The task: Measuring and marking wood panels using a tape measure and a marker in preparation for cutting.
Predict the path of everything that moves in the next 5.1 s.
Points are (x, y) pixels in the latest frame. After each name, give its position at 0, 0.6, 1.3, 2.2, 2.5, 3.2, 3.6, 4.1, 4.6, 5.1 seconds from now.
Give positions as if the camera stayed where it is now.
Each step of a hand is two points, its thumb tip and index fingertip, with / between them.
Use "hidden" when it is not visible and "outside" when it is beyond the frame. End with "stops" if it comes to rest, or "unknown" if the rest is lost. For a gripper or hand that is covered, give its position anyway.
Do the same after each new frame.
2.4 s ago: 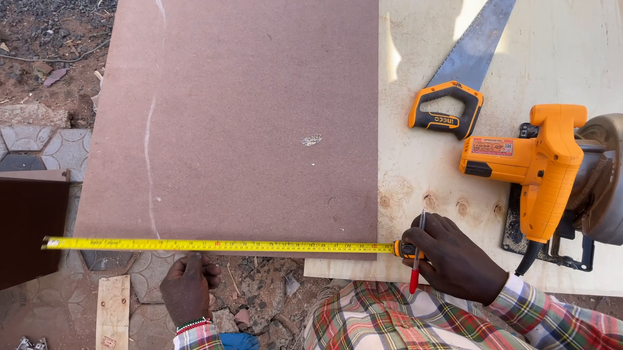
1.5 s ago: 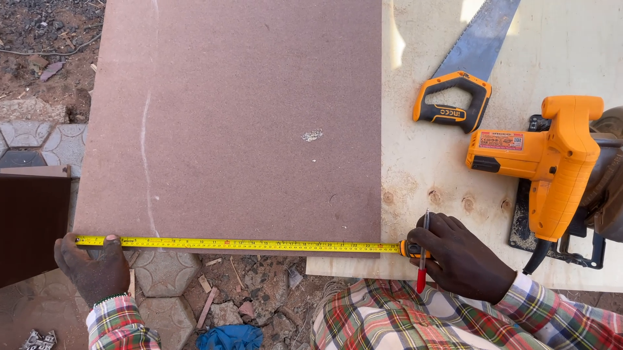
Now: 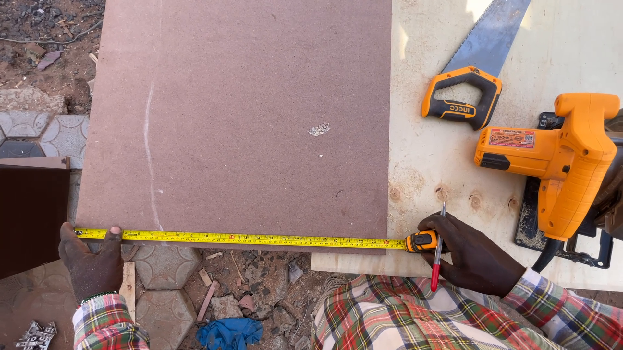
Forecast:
left hand: (114, 230)/(66, 224) (114, 229)/(67, 223) (113, 228)/(69, 222) (141, 232)/(83, 231) (299, 254)/(292, 239) (332, 263)/(320, 241) (323, 239)/(318, 239) stops

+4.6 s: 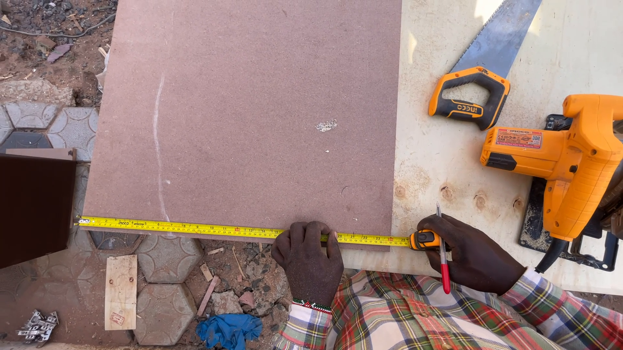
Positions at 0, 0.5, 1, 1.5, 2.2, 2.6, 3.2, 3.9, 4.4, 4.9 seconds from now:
orange and black tape measure with yellow blade: (425, 239) (426, 240) (426, 241) (428, 243) (416, 242) (399, 241) (437, 226) (424, 219) stops
pen with red cap: (443, 253) (444, 254) (443, 254) (442, 255) (422, 253) (413, 240) (405, 234) (401, 234) (400, 232) (399, 227)
left hand: (333, 236)/(326, 238) (332, 235)/(327, 236) (333, 234)/(327, 236) (333, 234)/(328, 234) (374, 235)/(332, 234) (375, 235)/(330, 232) (376, 239)/(324, 228) stops
right hand: (431, 254)/(420, 237) (432, 253)/(421, 237) (431, 254)/(422, 236) (429, 254)/(422, 240) (402, 246)/(404, 236) (390, 223)/(383, 208) (367, 235)/(369, 232) (367, 238)/(375, 235) (368, 237)/(368, 236) (368, 235)/(368, 233)

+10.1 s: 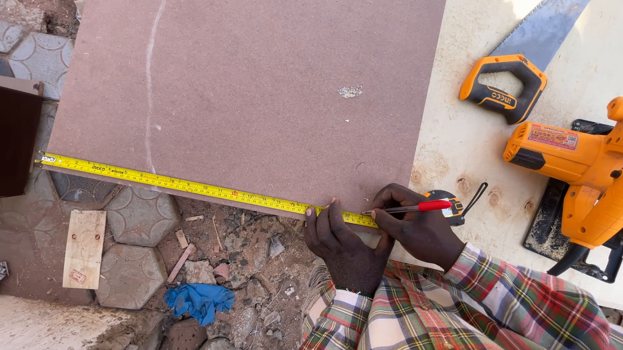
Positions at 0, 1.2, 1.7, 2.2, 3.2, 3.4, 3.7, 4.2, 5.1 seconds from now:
pen with red cap: (411, 208) (420, 199) (405, 210) (405, 208) (405, 214) (405, 216) (405, 215) (402, 218) (448, 225)
left hand: (384, 222)/(333, 203) (376, 222)/(335, 204) (364, 239)/(340, 209) stops
right hand: (374, 212)/(376, 212) (382, 200)/(387, 204) (372, 213)/(371, 213) (371, 209)/(372, 211) (372, 214)/(369, 214) (370, 217)/(370, 217) (370, 214)/(370, 217) (371, 218)/(369, 218) (419, 228)/(422, 190)

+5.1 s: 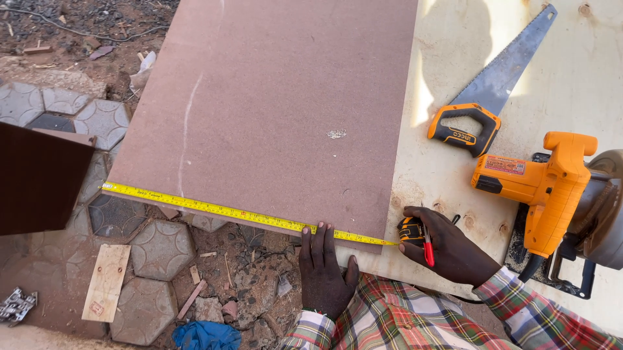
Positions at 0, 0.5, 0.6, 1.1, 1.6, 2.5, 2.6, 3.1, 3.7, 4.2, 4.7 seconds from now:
orange and black tape measure with yellow blade: (412, 230) (416, 253) (410, 254) (171, 187) outside outside outside outside outside outside outside
pen with red cap: (427, 245) (426, 259) (425, 262) (203, 200) (53, 130) outside outside outside outside outside outside
left hand: (351, 257)/(329, 228) (347, 265)/(333, 230) (337, 265)/(320, 230) (127, 197)/(126, 176) outside outside outside outside outside outside outside
right hand: (402, 248)/(403, 215) (414, 268)/(421, 247) (405, 266)/(415, 252) (184, 203)/(198, 187) (30, 129)/(56, 122) outside outside outside outside outside outside

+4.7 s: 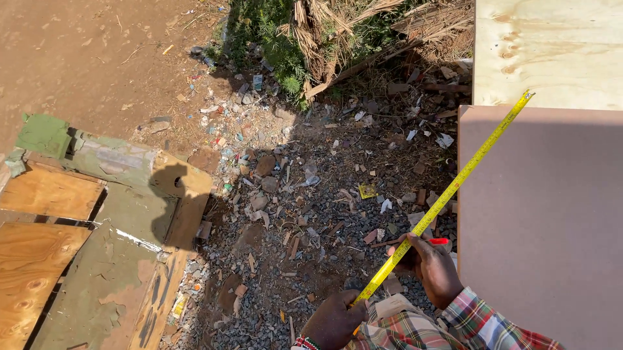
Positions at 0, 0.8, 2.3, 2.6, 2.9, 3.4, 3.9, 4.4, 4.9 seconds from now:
orange and black tape measure with yellow blade: (352, 319) (375, 178) (444, 212) (442, 215) (441, 215) (462, 105) (455, 94) (453, 95) (459, 102)
pen with red cap: (431, 241) (573, 336) (456, 337) (447, 343) (449, 340) (450, 341) (447, 348) (443, 347) (470, 308)
left hand: (369, 300)/(364, 316) (389, 182)/(382, 182) unknown
right hand: (412, 233)/(400, 242) (568, 307)/(556, 297) (485, 349)/(469, 344) outside (470, 346)/outside (471, 347)/(465, 342) outside/(459, 348) (455, 343)/outside (486, 317)/(491, 340)

